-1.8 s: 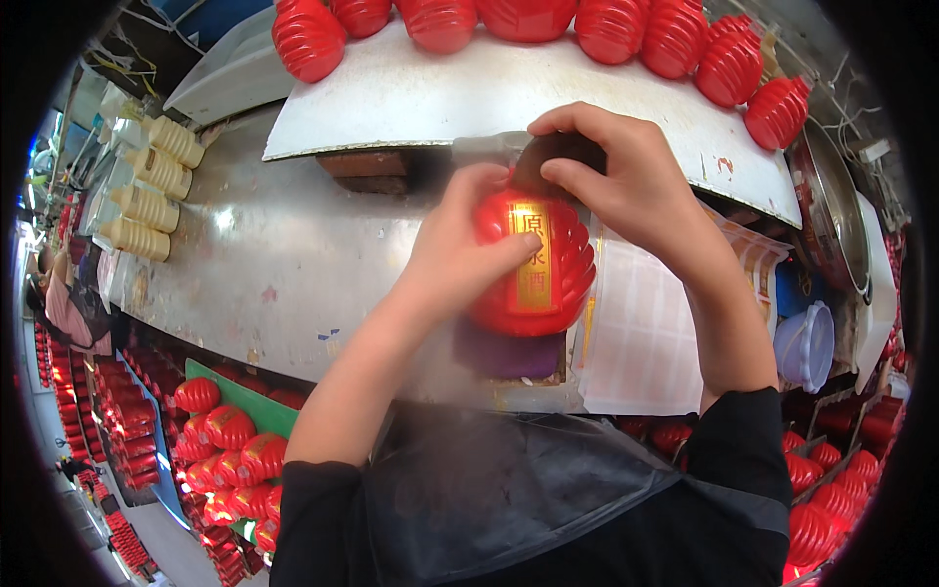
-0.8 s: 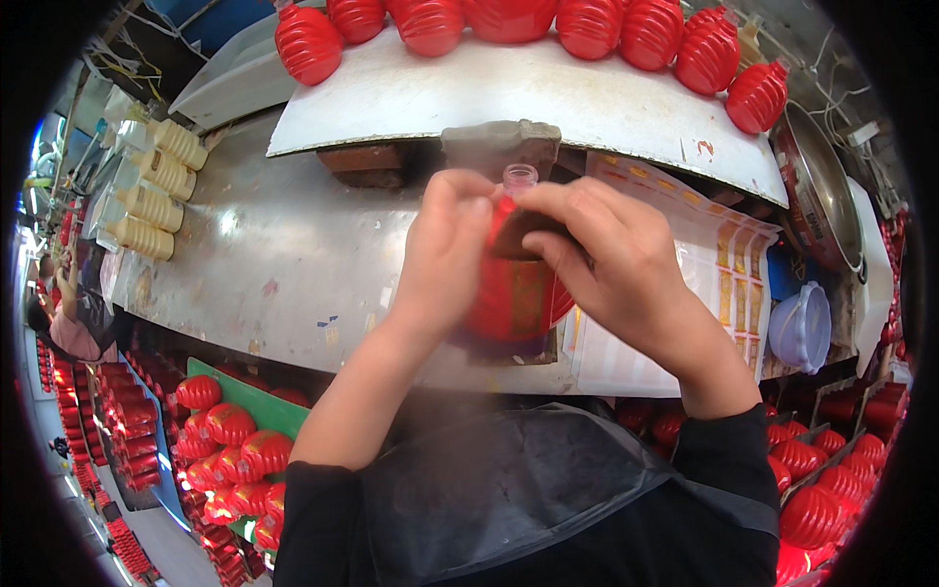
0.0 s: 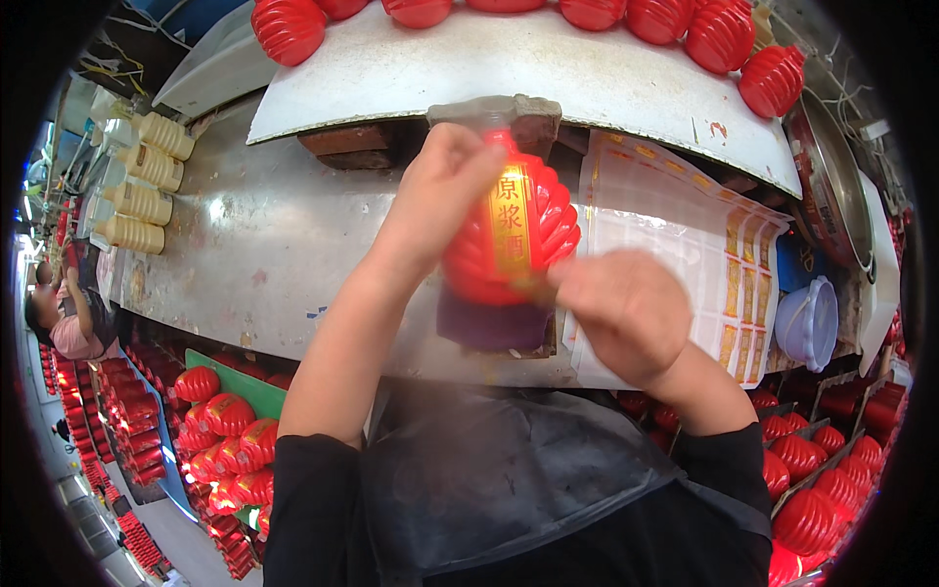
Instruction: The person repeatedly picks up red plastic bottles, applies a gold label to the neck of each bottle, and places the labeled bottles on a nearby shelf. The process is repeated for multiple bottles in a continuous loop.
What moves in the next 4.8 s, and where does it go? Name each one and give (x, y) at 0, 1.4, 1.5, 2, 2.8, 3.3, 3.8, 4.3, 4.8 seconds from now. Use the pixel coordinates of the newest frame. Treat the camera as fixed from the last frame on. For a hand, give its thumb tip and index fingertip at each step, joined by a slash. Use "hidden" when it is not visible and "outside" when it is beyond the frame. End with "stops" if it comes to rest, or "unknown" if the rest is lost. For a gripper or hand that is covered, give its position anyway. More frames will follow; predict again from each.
red ribbed bottle: (509, 226) (516, 258) (518, 258) (526, 276) (276, 438) (300, 556) (264, 522) hidden hidden
dark brown scraper: (540, 289) (514, 223) (517, 204) (624, 194) (403, 408) (329, 223) (491, 73) outside outside
left hand: (490, 149)/(484, 156) (479, 181)/(487, 175) (480, 181)/(489, 175) (584, 184)/(574, 167) (212, 413)/(222, 385) (273, 569)/(272, 567) (245, 535)/(249, 534) (235, 522)/(238, 521) (161, 491)/(158, 488)
right hand: (564, 296)/(554, 292) (544, 213)/(512, 169) (544, 211)/(510, 166) (601, 185)/(586, 150) (435, 422)/(410, 438) (310, 210)/(291, 178) (477, 36)/(450, 31) outside outside

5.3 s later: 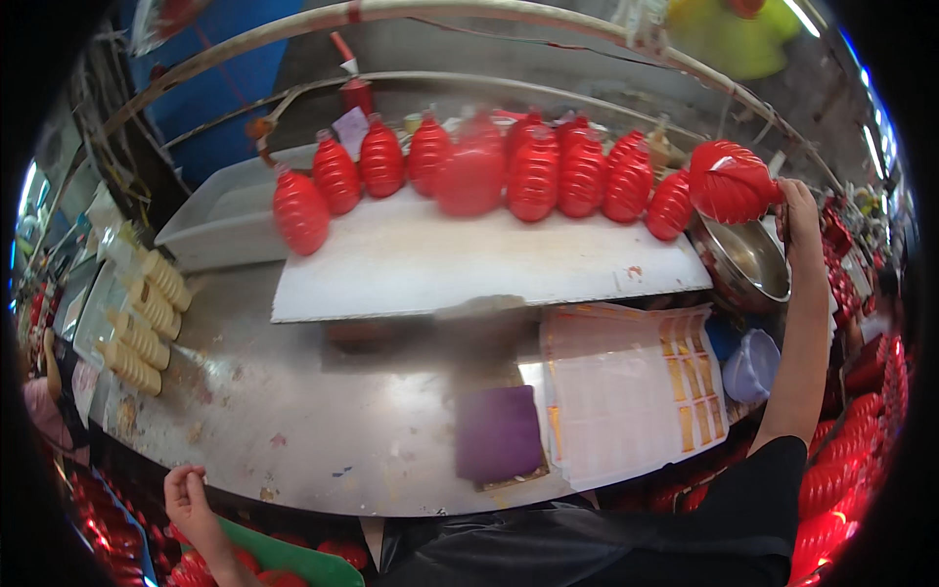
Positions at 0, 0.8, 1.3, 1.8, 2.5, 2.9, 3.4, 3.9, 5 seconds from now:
red ribbed bottle: (731, 182) (735, 250) (768, 241) (563, 389) (472, 382) (474, 379) (493, 382) stops
dark brown scraper: (782, 223) (785, 246) (787, 257) (644, 387) (671, 447) (659, 439) (638, 423) hidden (573, 424)
gold label with characters: hidden (686, 427) (686, 427) (684, 415) (682, 398) (622, 425) (593, 395) (499, 374) (502, 380)
left hand: (189, 471)/(191, 466) (331, 423)/(333, 417) (389, 419)/(393, 409) (555, 426)/(557, 357) (470, 353)/(446, 327) (457, 370)/(438, 342) (492, 399)/(447, 349) (500, 367)/(467, 334) (483, 396)/(473, 347)
right hand: (781, 175)/(776, 180) (732, 234)/(730, 226) (793, 218)/(797, 221) (600, 343)/(595, 333) (679, 410)/(677, 391) (622, 483)/(626, 455) (600, 380)/(594, 389) (533, 433)/(511, 408) (524, 397)/(511, 336)

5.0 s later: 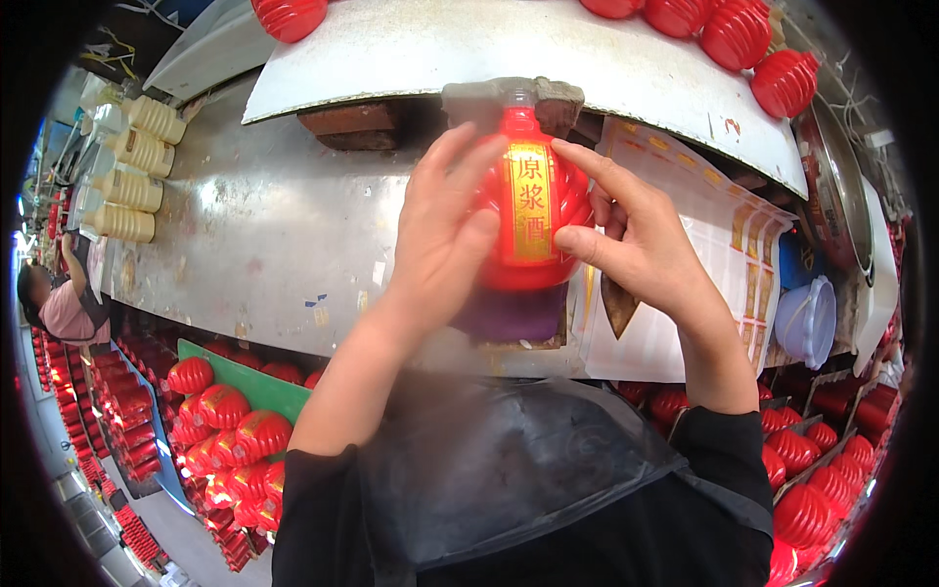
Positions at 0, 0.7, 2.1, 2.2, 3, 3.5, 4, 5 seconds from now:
red ribbed bottle: (525, 205) (522, 204) (527, 204) (524, 202) (520, 201) (524, 209) (530, 234) (518, 202)
dark brown scraper: (618, 298) (608, 299) (536, 142) (533, 192) (542, 212) (584, 105) (564, 155) (549, 237)
gold label with characters: (530, 201) (532, 209) (528, 204) (527, 205) (527, 200) (533, 199) (549, 257) (530, 201)
left hand: (497, 220)/(495, 146) (506, 220)/(510, 152) (526, 229)/(490, 140) (510, 215)/(488, 140) (490, 201)/(476, 139) (520, 149)/(497, 143) (494, 164)/(499, 126) (509, 135)/(493, 120)
right hand: (558, 236)/(556, 143) (546, 242)/(551, 140) (551, 158)/(530, 124) (559, 200)/(548, 192) (550, 217)/(547, 182) (580, 97)/(567, 67) (569, 173)/(552, 119) (570, 273)/(561, 260)

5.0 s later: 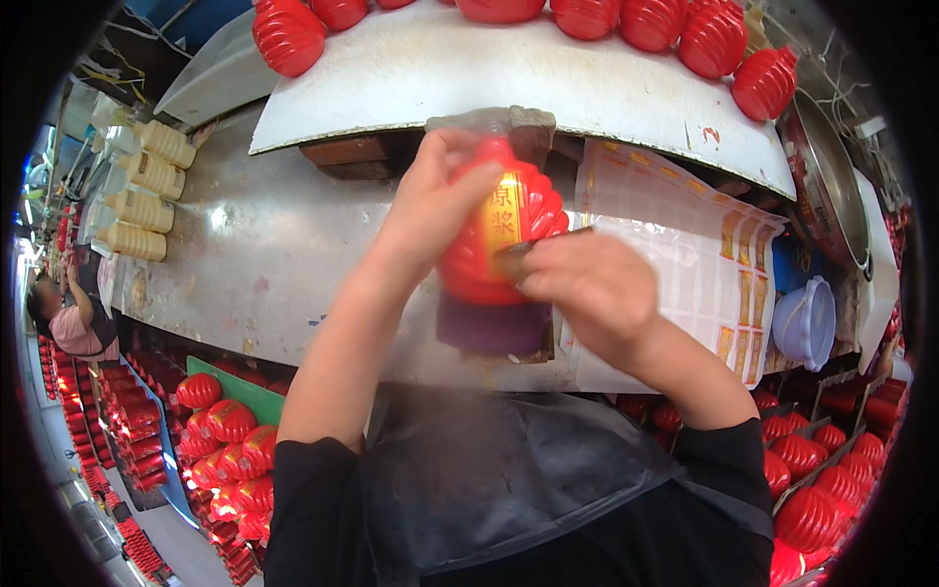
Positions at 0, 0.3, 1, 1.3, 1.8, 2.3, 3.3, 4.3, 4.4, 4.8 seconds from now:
red ribbed bottle: (502, 225) (501, 227) (511, 253) (512, 254) (505, 235) (497, 265) (290, 487) (295, 539) (293, 543) hidden
red ribbed bottle: (500, 7) (500, 7) (500, 7) (500, 7) (500, 7) (500, 7) (500, 7) (500, 7) (500, 7) outside
dark brown scraper: (525, 255) (553, 197) (541, 171) (531, 184) (526, 310) (537, 260) (390, 153) (470, 164) (481, 156) outside
gold label with characters: (503, 223) (506, 229) (525, 271) (520, 269) (508, 242) (520, 281) (294, 474) hidden hidden hidden
left hand: (490, 162)/(477, 148) (462, 152)/(475, 150) (470, 186)/(481, 166) (487, 194)/(484, 158) (490, 167)/(478, 146) (515, 183)/(514, 164) (269, 478)/(255, 474) (276, 547)/(279, 546) (269, 549)/(270, 549) (239, 556)/(237, 554)
right hand: (547, 288)/(535, 276) (542, 212)/(537, 177) (541, 180)/(521, 138) (537, 183)/(529, 147) (531, 348)/(524, 344) (549, 251)/(538, 224) (390, 142)/(366, 104) (456, 137)/(437, 135) (460, 109)/(461, 126) outside

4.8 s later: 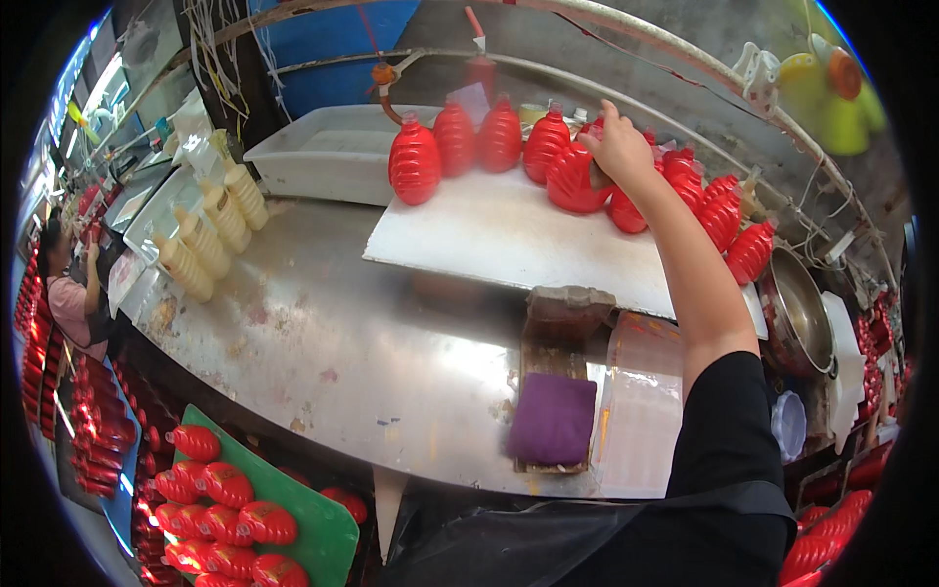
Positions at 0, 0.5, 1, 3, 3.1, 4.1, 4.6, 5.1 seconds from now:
red ribbed bottle: (580, 178) (625, 197) (821, 302) (561, 375) (561, 374) (566, 372) (573, 371) (575, 373)
dark brown scraper: (600, 170) (687, 202) hidden (694, 430) (695, 434) (660, 515) (651, 486) (638, 449)
gold label with characters: hidden hidden (699, 467) (709, 399) (710, 401) (635, 471) (566, 360) (565, 377)
left hand: outside (116, 468)/(114, 463) (254, 355)/(259, 341) (558, 371)/(550, 315) (558, 370)/(548, 313) (555, 366)/(535, 325) (565, 365)/(549, 323) (578, 362)/(552, 319)
right hand: (585, 133)/(606, 106) (669, 165)/(668, 174) (844, 313)/(839, 325) (702, 389)/(702, 377) (706, 393)/(705, 381) (650, 476)/(647, 477) (600, 398)/(594, 383) (590, 433)/(583, 404)

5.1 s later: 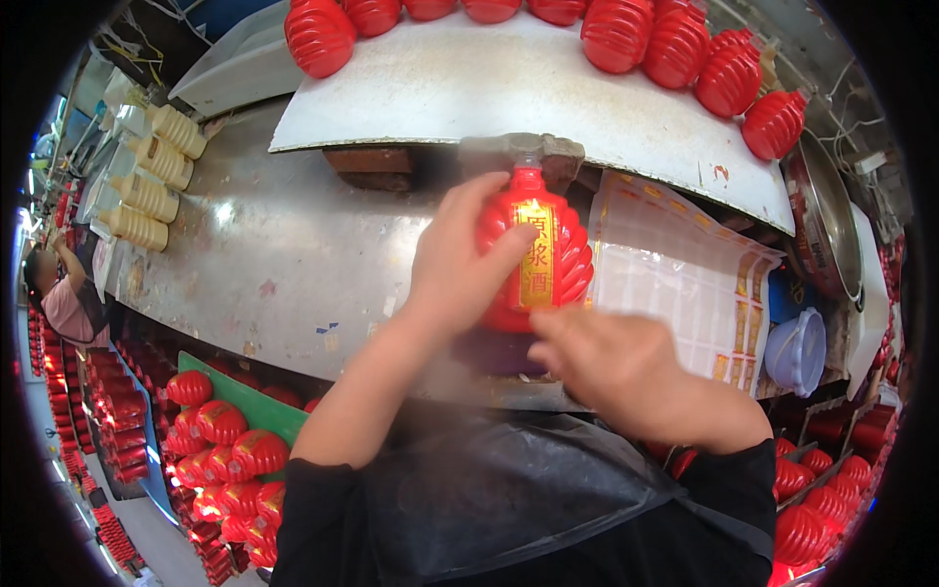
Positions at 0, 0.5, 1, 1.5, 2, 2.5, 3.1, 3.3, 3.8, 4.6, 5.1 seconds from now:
dark brown scraper: (625, 362) (597, 301) (601, 336) (604, 335) (598, 336) (598, 334) (547, 247) (544, 247) (547, 287) (591, 317) (600, 312)
left hand: (534, 240)/(497, 181) (544, 292)/(496, 197) (530, 273)/(547, 223) (508, 256)/(518, 199) (525, 268)/(508, 197) (535, 279)/(509, 197) (536, 289)/(508, 194) (518, 270)/(502, 195) (502, 255)/(490, 190) (513, 206)/(509, 187) (531, 260)/(529, 195)
right hand: (552, 341)/(539, 302) (550, 249)/(536, 198) (551, 280)/(560, 195) (552, 276)/(560, 196) (549, 275)/(561, 193) (556, 271)/(562, 199) (558, 231)/(552, 200) (576, 258)/(562, 242) (576, 312)/(570, 311) (547, 262)/(544, 203) (560, 239)/(555, 188)

